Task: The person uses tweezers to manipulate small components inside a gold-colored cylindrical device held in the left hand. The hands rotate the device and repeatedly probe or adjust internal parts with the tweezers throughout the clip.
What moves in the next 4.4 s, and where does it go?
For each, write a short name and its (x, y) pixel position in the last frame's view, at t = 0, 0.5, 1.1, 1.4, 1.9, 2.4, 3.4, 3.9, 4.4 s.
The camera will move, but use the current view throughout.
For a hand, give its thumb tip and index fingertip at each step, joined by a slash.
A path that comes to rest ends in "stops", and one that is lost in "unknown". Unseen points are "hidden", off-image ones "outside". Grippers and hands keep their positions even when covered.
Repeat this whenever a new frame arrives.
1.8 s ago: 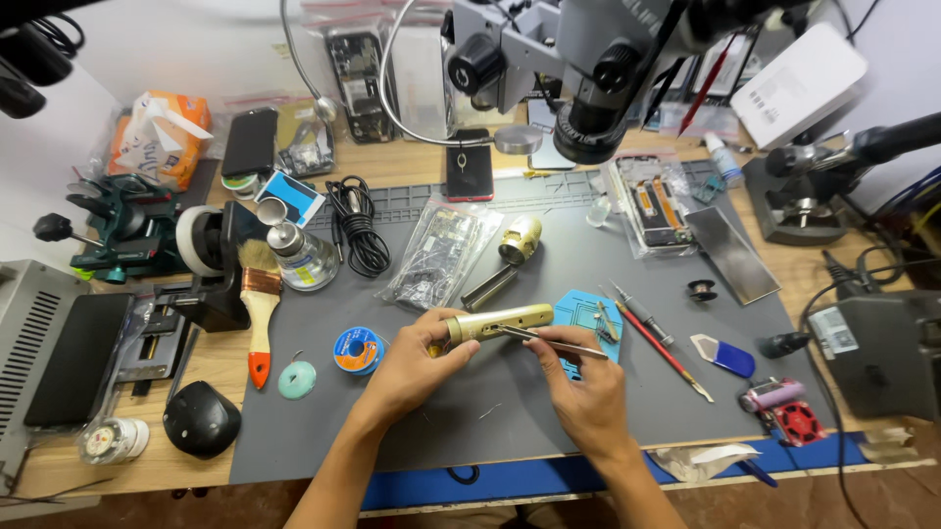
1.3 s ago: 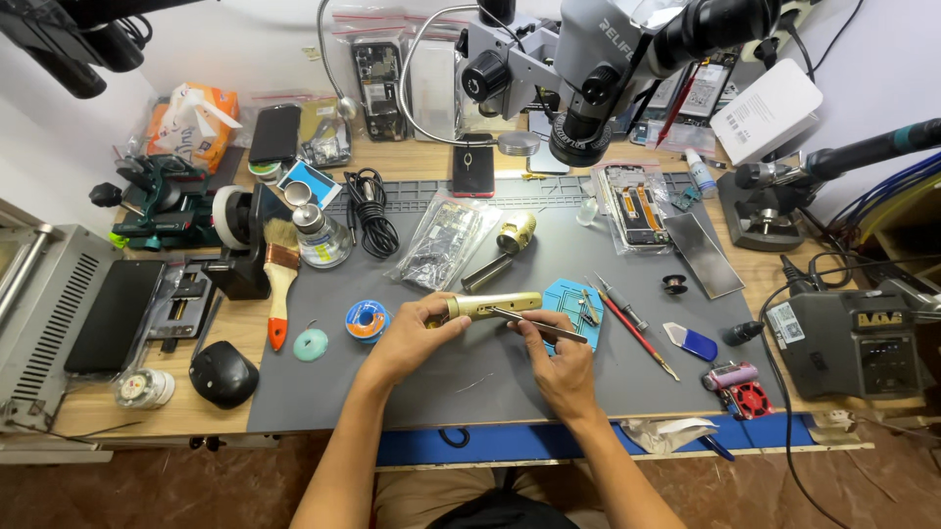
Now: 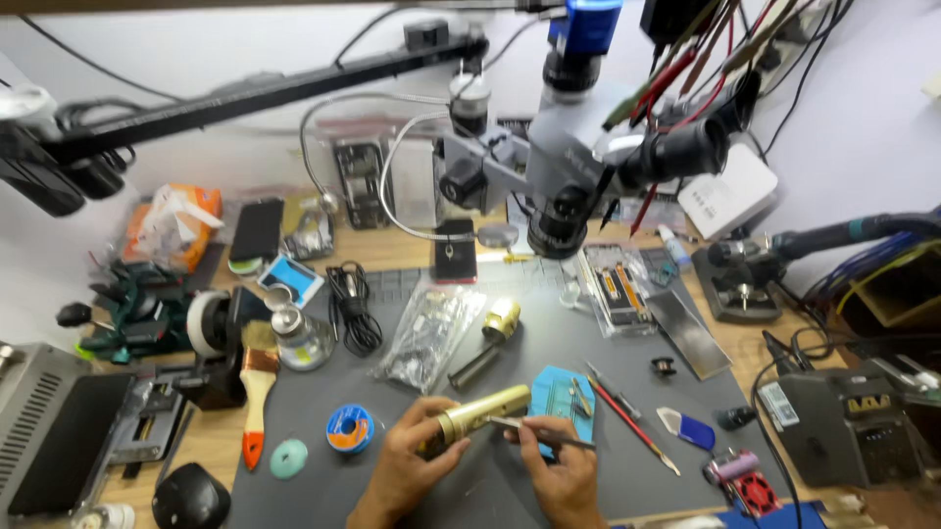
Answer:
gold cylindrical device body: (484, 411) (498, 345) (494, 347) (490, 345) (493, 343) (493, 342) (488, 340) (475, 342) (490, 336)
metal tweezers: (541, 433) (568, 369) (564, 343) (577, 357) (560, 375) (548, 362) (591, 359) (521, 355) (533, 348)
black screwdriver with yellow-orange cap: hidden hidden hidden hidden hidden hidden hidden (426, 382) (402, 390)
left hand: (466, 441)/(463, 427) (476, 372)/(472, 364) (480, 377)/(470, 372) (475, 371)/(470, 365) (472, 373)/(475, 360) (472, 373)/(476, 362) (461, 368)/(465, 352) (435, 356)/(445, 351) (416, 349)/(431, 352)
right hand: (524, 432)/(524, 425) (554, 365)/(557, 360) (548, 345)/(549, 339) (552, 354)/(554, 349) (542, 376)/(542, 365) (530, 364)/(530, 352) (587, 354)/(574, 346) (504, 361)/(504, 328) (519, 349)/(517, 321)

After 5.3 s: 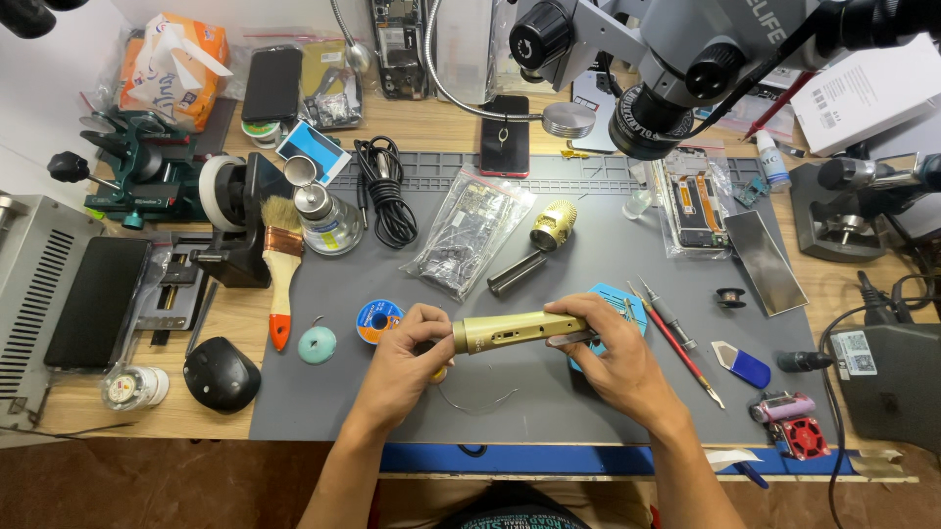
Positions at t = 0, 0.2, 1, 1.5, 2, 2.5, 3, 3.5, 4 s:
metal tweezers: (569, 338) (569, 343) (568, 351) (566, 354) (573, 352) (572, 353) stops
left hand: (462, 339)/(468, 344) (465, 349)/(472, 347) (459, 366)/(488, 350) (470, 364)/(495, 346) (473, 357)/(490, 328) (476, 359)/(492, 324) (477, 362)/(496, 327) (469, 379)/(501, 355) (467, 366)/(490, 351)
right hand: (551, 336)/(549, 307) (550, 342)/(546, 314) (554, 347)/(541, 319) (552, 351)/(542, 322) (562, 346)/(546, 322) (564, 349)/(545, 321) (551, 350)/(541, 321) (545, 358)/(538, 324) (544, 359)/(540, 316)

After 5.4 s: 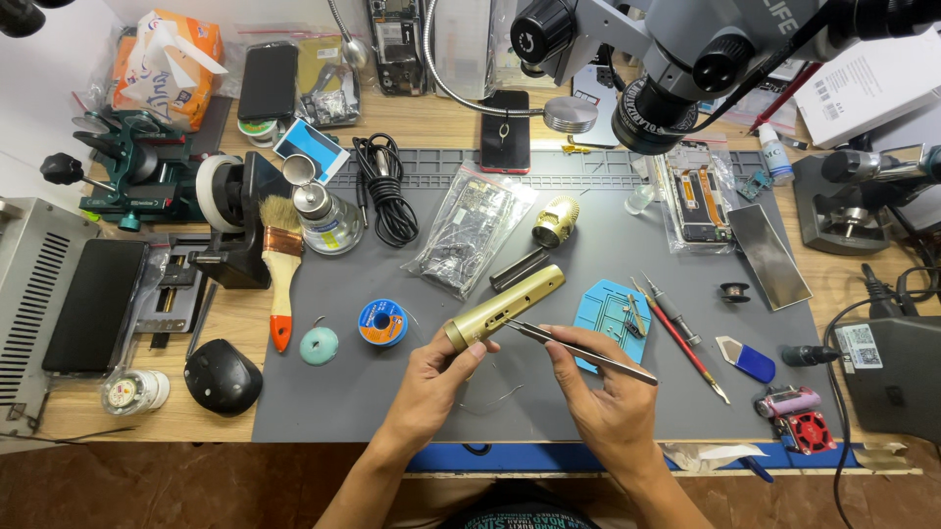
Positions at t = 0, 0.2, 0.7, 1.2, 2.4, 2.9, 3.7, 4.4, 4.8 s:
metal tweezers: (584, 353) (580, 347) (574, 340) (570, 353) (578, 353) (568, 357) (565, 342) (610, 303) (573, 302)
black screwdriver with yellow-orange cap: hidden hidden hidden hidden (469, 368) (472, 370) (473, 372) (476, 372) (485, 382)
left hand: (481, 345)/(499, 349) (483, 347)/(499, 347) (487, 346)/(499, 345) (482, 341)/(496, 333) (470, 329)/(479, 307) (470, 330)/(484, 309) (477, 334)/(492, 312) (467, 334)/(487, 312) (483, 343)/(506, 324)
right hand: (555, 351)/(553, 331) (550, 344)/(551, 329) (546, 338)/(547, 323) (538, 348)/(539, 331) (553, 347)/(556, 333) (538, 352)/(541, 333) (534, 337)/(533, 323) (588, 310)/(582, 289) (540, 298)/(541, 303)

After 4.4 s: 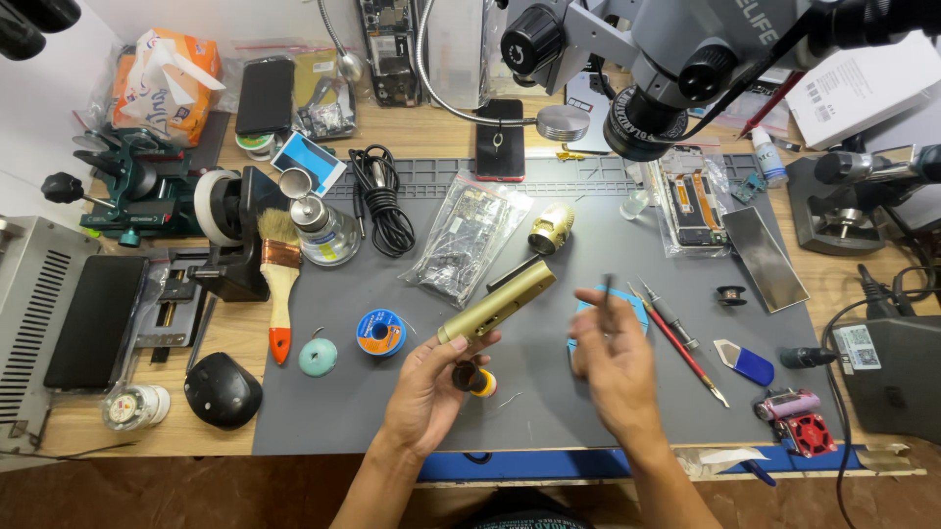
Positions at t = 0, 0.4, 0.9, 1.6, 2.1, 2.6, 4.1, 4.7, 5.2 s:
gold cylindrical device body: (497, 304) (520, 309) (532, 309) (537, 315) (525, 318) (513, 321) (521, 326) (516, 330) (509, 333)
metal tweezers: (606, 309) (569, 307) (581, 309) (590, 314) (577, 315) (566, 317) (573, 322) (568, 328) (562, 329)
black screwdriver with yellow-orange cap: (473, 379) (483, 389) (482, 399) (473, 388) (469, 371) hidden (476, 383) (479, 379) hidden
left hand: (464, 341)/(484, 319) (480, 350)/(503, 331) (477, 352)/(488, 359) (479, 351)/(482, 357) (467, 348)/(487, 344) (480, 356)/(492, 319) (469, 368)/(498, 337) (475, 375)/(487, 327) (487, 371)/(497, 342)
right hand: (583, 316)/(578, 295) (536, 304)/(537, 309) (549, 305)/(548, 305) (557, 309)/(553, 314) (543, 309)/(541, 324) (529, 314)/(531, 326) (538, 317)/(540, 331) (530, 325)/(531, 339) (523, 325)/(530, 338)

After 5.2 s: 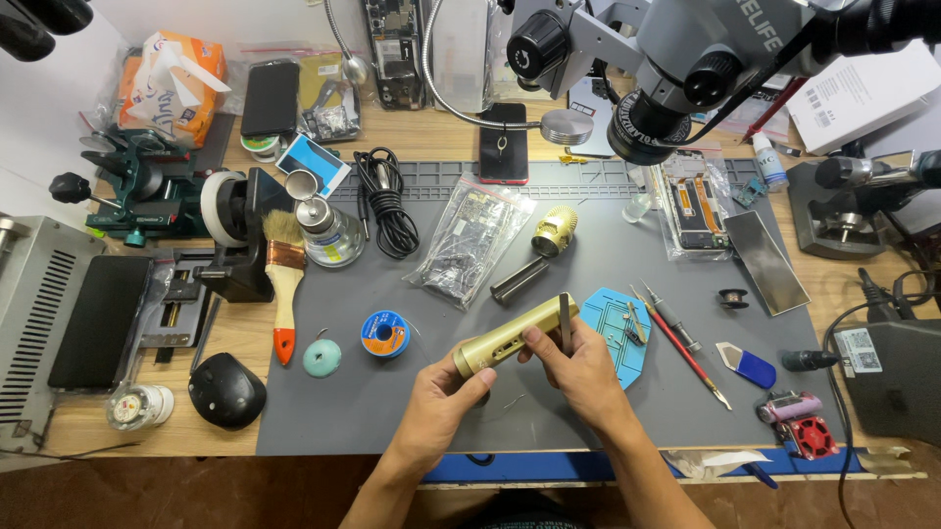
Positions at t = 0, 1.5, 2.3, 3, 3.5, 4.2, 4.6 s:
gold cylindrical device body: (513, 335) (515, 336) (504, 323) (503, 319) (502, 319) (498, 320) (494, 320)
metal tweezers: (566, 331) (562, 335) (632, 334) (596, 360) (586, 361) (586, 345) (578, 350)
left hand: (491, 372)/(501, 343) (495, 379)/(509, 357) (483, 361)/(501, 355) (489, 362)/(501, 343) (490, 362)/(499, 339) (491, 362)/(493, 341) (490, 358)/(475, 331)
right hand: (527, 327)/(534, 340) (526, 332)/(529, 334) (621, 338)/(616, 327) (569, 366)/(578, 347) (556, 363)/(567, 344) (563, 339)/(571, 339) (557, 342)/(568, 343)

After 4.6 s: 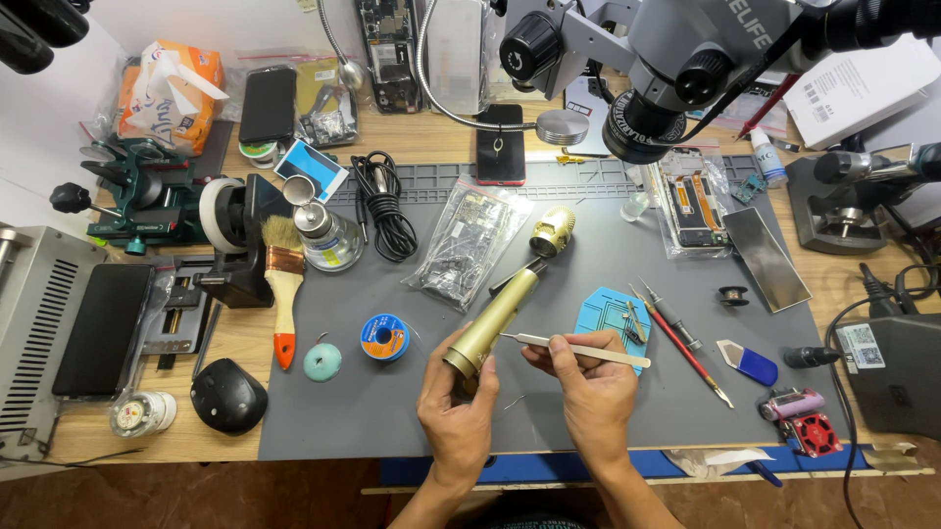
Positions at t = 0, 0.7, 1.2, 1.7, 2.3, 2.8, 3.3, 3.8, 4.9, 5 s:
gold cylindrical device body: (493, 320) (487, 311) (491, 307) (487, 303) (478, 297) (486, 298) (489, 297) (492, 301) (481, 301) (481, 301)
metal tweezers: (578, 350) (567, 360) (560, 385) (509, 403) (542, 340) (566, 354) (563, 351) (560, 344) (565, 363) (559, 364)
black screwdriver with yellow-orange cap: hidden hidden (499, 373) (494, 372) (489, 370) (485, 373) (484, 373) (479, 368) stops
left hand: (489, 359)/(474, 332) (483, 356)/(483, 336) (480, 340)/(483, 334) (469, 329)/(490, 322) (456, 323)/(474, 310) (462, 322)/(484, 324) (465, 325)/(484, 326) (468, 325)/(485, 326) (452, 325)/(472, 323) (450, 325)/(472, 316)
right hand: (556, 341)/(568, 343) (554, 346)/(569, 359) (540, 359)/(557, 375) (496, 370)/(501, 378) (532, 354)/(537, 332) (543, 355)/(540, 335) (537, 352)/(534, 332) (534, 346)/(530, 328) (540, 357)/(542, 343) (533, 360)/(537, 344)

